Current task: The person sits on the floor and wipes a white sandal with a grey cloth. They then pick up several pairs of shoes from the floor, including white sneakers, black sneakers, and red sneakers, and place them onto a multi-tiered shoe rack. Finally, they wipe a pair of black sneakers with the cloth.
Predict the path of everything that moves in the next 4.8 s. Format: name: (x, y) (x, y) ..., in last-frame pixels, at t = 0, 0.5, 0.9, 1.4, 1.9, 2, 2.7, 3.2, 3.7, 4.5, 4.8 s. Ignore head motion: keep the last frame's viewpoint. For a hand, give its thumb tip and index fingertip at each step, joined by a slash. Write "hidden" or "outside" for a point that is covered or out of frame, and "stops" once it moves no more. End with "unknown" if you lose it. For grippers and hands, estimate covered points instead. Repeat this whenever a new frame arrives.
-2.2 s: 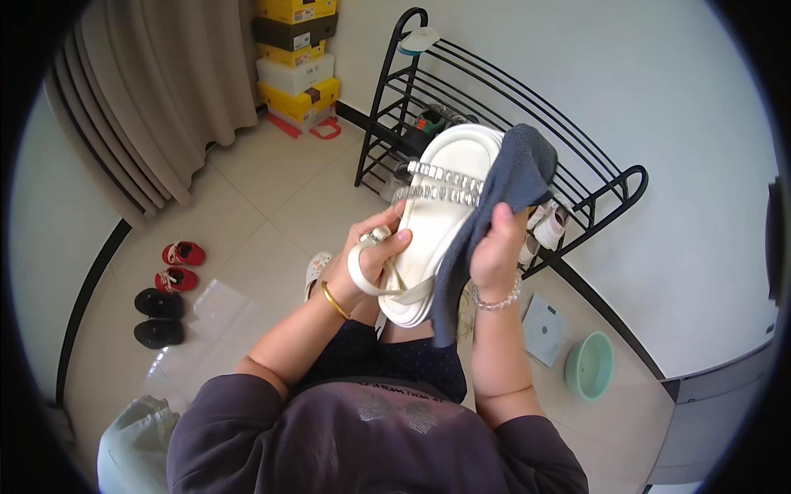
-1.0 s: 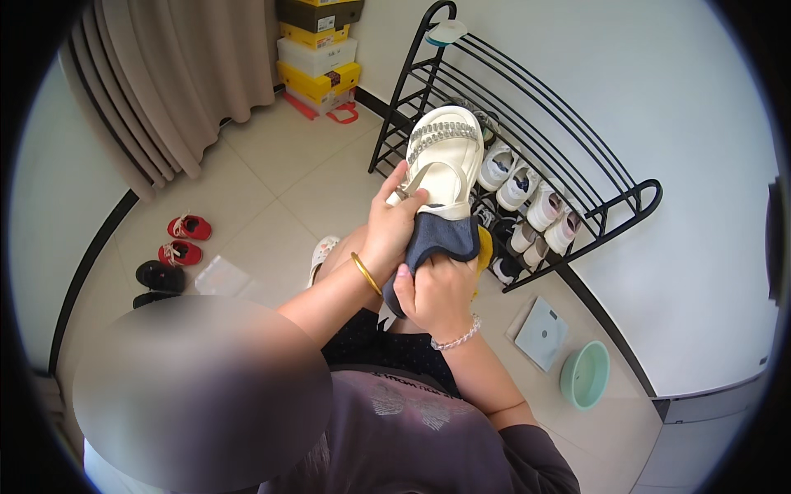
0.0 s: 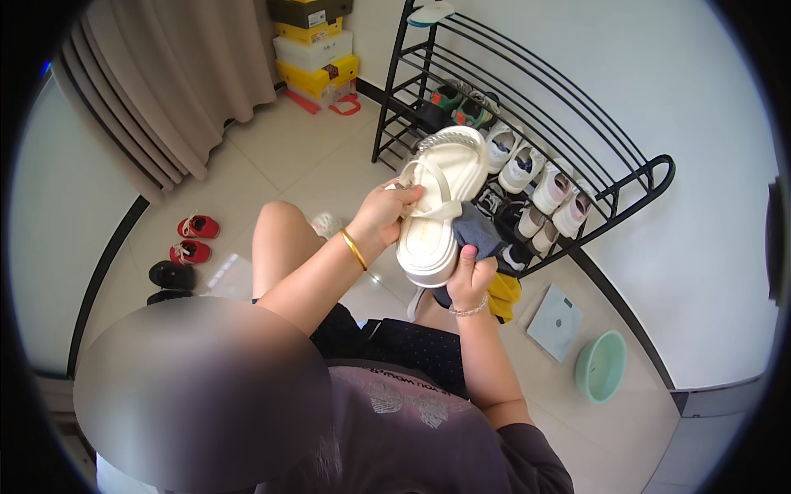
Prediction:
white sandal with rhinestone straps: (439, 205) (394, 252) (373, 259) (366, 259) stops
white sandal with rhinestone straps: hidden (467, 276) (467, 276) (467, 276) (467, 276) (467, 276) (486, 265) (431, 178) (370, 174) (383, 164) (388, 193)
grey and yellow cloth: (476, 235) (487, 235) (481, 230) (519, 298) (491, 316) (487, 320) (501, 287) (478, 224) (379, 194) (444, 156) (420, 171)
left hand: (420, 186)/(421, 177) (388, 245)/(383, 230) (367, 260)/(357, 244) (417, 260)/(417, 251) (424, 277)/(423, 273) (421, 275)/(420, 272) (417, 247)/(416, 250) (416, 152)/(459, 185) (361, 174)/(389, 186) (370, 159)/(399, 178) (403, 210)/(407, 202)
right hand: (467, 243)/(460, 228) (532, 205)/(506, 205) (522, 200)/(500, 192) (557, 283)/(551, 273) (495, 306)/(488, 302) (495, 307)/(481, 305) (500, 282)/(506, 270) (477, 225)/(483, 185) (375, 179)/(366, 153) (458, 134)/(468, 114) (432, 123)/(434, 119)

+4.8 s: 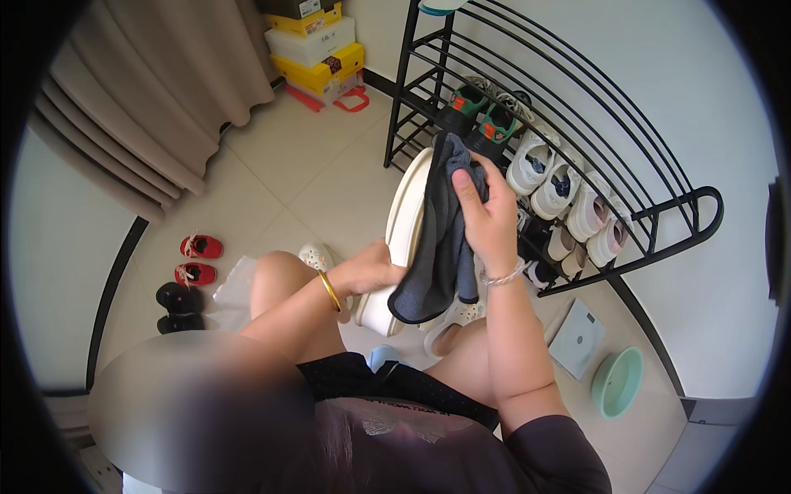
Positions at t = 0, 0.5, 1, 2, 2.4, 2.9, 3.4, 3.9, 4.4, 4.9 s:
white sandal with rhinestone straps: (402, 241) (383, 271) (397, 218) (396, 207) (393, 209) (403, 199) (375, 185) (370, 175) (364, 195) (394, 225)
grey and yellow cloth: (442, 235) (422, 241) (430, 241) (525, 201) (501, 192) (405, 221) (500, 207) (380, 263) (498, 256) (466, 203)
left hand: (420, 276)/(425, 253) (413, 257)/(412, 243) (402, 207)/(424, 209) (357, 183)/(420, 184) (352, 188)/(421, 190) (402, 209)/(421, 209) (343, 149)/(389, 157) (344, 168)/(393, 180) (324, 167)/(402, 163) (350, 213)/(440, 220)
right hand: (460, 170)/(462, 157) (420, 212)/(424, 184) (419, 216)/(434, 176) (570, 182)/(545, 167) (559, 171)/(524, 148) (417, 216)/(425, 161) (523, 196)/(505, 178) (401, 268)/(386, 229) (543, 210)/(511, 182) (485, 182)/(467, 146)

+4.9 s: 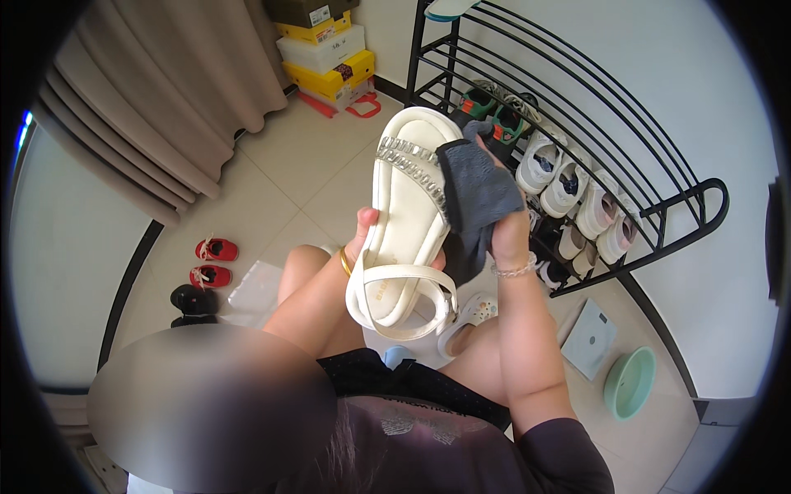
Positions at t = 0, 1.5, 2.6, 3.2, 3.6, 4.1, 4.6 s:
white sandal with rhinestone straps: (408, 220) (381, 176) (409, 218) (428, 257) (389, 221) (393, 217) (388, 208)
grey and yellow cloth: (476, 198) (427, 278) (454, 237) (494, 231) (471, 238) (447, 242) (482, 266)
left hand: (367, 206)/(452, 214) (424, 200)/(372, 182) (418, 255)/(412, 209) (417, 308)/(434, 258) (386, 253)/(412, 232) (380, 208)/(395, 216) (366, 192)/(390, 197)
right hand: (493, 177)/(476, 144) (458, 230)/(446, 230) (456, 243)/(461, 227) (476, 219)/(478, 192) (476, 217)/(451, 200) (453, 214)/(444, 210) (502, 221)/(490, 214)

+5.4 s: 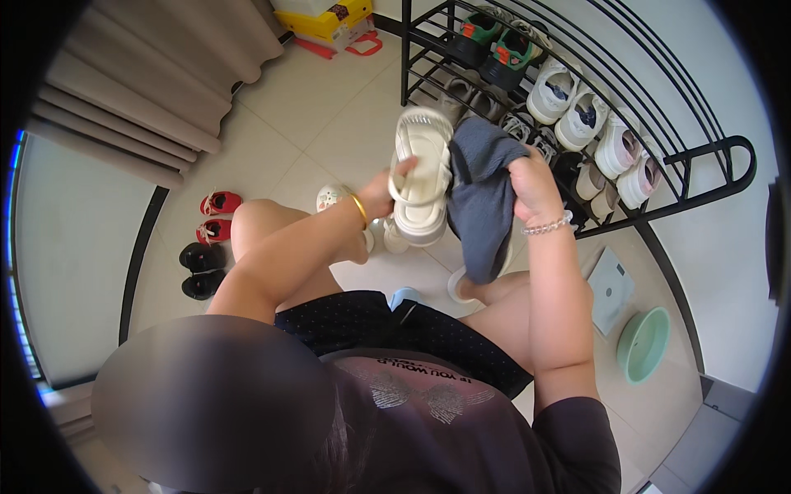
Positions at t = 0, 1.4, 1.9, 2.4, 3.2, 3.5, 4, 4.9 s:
white sandal with rhinestone straps: (421, 175) (444, 237) stops
grey and yellow cloth: (482, 195) (552, 172) (554, 301) (671, 252) (724, 157) (725, 167) stops
left hand: (414, 155)/(428, 169) (521, 127)/(539, 151) (534, 214)/(540, 219) (574, 199)/(578, 181) (558, 187)/(552, 137) (357, 253)/(345, 212) (223, 356)/(220, 348) (317, 402)/(300, 404)
right hand: (495, 144)/(481, 145) (566, 181)/(573, 152) (606, 325)/(616, 298) (720, 233)/(716, 212) (740, 188)/(723, 185) (741, 203)/(722, 206) (704, 143)/(686, 149) (273, 158)/(279, 147)

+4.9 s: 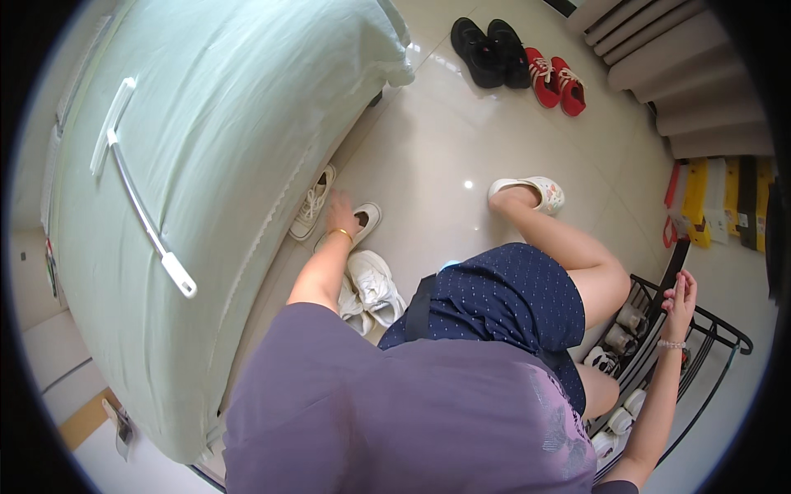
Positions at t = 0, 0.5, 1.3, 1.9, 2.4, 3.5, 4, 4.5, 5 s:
cream canvas sneaker: (313, 203) (311, 210) (421, 188) (411, 188) (477, 146) (680, 383) (670, 405) (667, 398) (644, 435)
cream canvas sneaker: (361, 222) (355, 215) (521, 155) (528, 153) (634, 169) (674, 453) (661, 447) (658, 448) (634, 475)
left hand: (356, 218)/(343, 193) (349, 203)/(348, 199) (471, 214)/(466, 188) (480, 197)/(480, 198) (553, 196)/(560, 198) (661, 429)/(663, 438) (669, 416)/(670, 429) (653, 410)/(678, 393) (629, 436)/(652, 426)
right hand: (684, 277)/(682, 270) (680, 280)/(678, 279) (518, 194)/(519, 182) (507, 208)/(510, 196) (575, 190)/(569, 193) (657, 412)/(655, 436) (652, 417)/(645, 436) (653, 416)/(639, 438) (622, 451)/(609, 464)

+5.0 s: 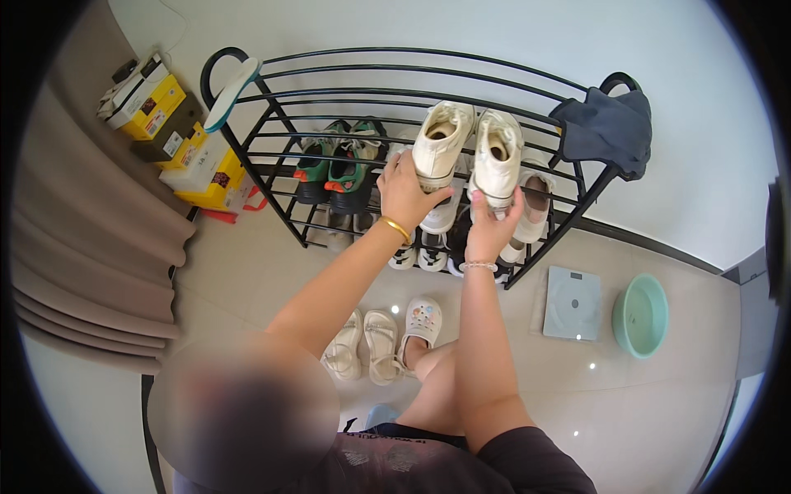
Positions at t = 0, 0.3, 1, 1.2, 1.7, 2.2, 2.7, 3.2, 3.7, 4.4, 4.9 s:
cream canvas sneaker: (441, 143) (473, 143) (511, 142) stops
cream canvas sneaker: (497, 157) (519, 160) (552, 169) stops
chunky cream sneaker with wide laces: hidden hidden hidden hidden hidden outside outside outside outside (204, 325) (368, 168)
chunky cream sneaker with wide laces: hidden hidden hidden hidden hidden outside outside outside outside (261, 358) (476, 160)
left hand: (448, 192)/(413, 153) (481, 195)/(453, 156) (519, 194)/(492, 165) (523, 190)/(497, 161) (304, 316)/(257, 280) outside outside outside (261, 481)/(260, 482) (304, 359)/(263, 296) (382, 252)/(401, 200)
right hand: (476, 192)/(514, 185) (503, 201)/(536, 192) (518, 210)/(563, 206) (512, 212)/(563, 202) (382, 212)/(404, 186) (211, 451)/(212, 450) (249, 432)/(249, 426) (236, 434)/(239, 430) (260, 490)/outside (322, 338)/(358, 287) (432, 202)/(489, 174)

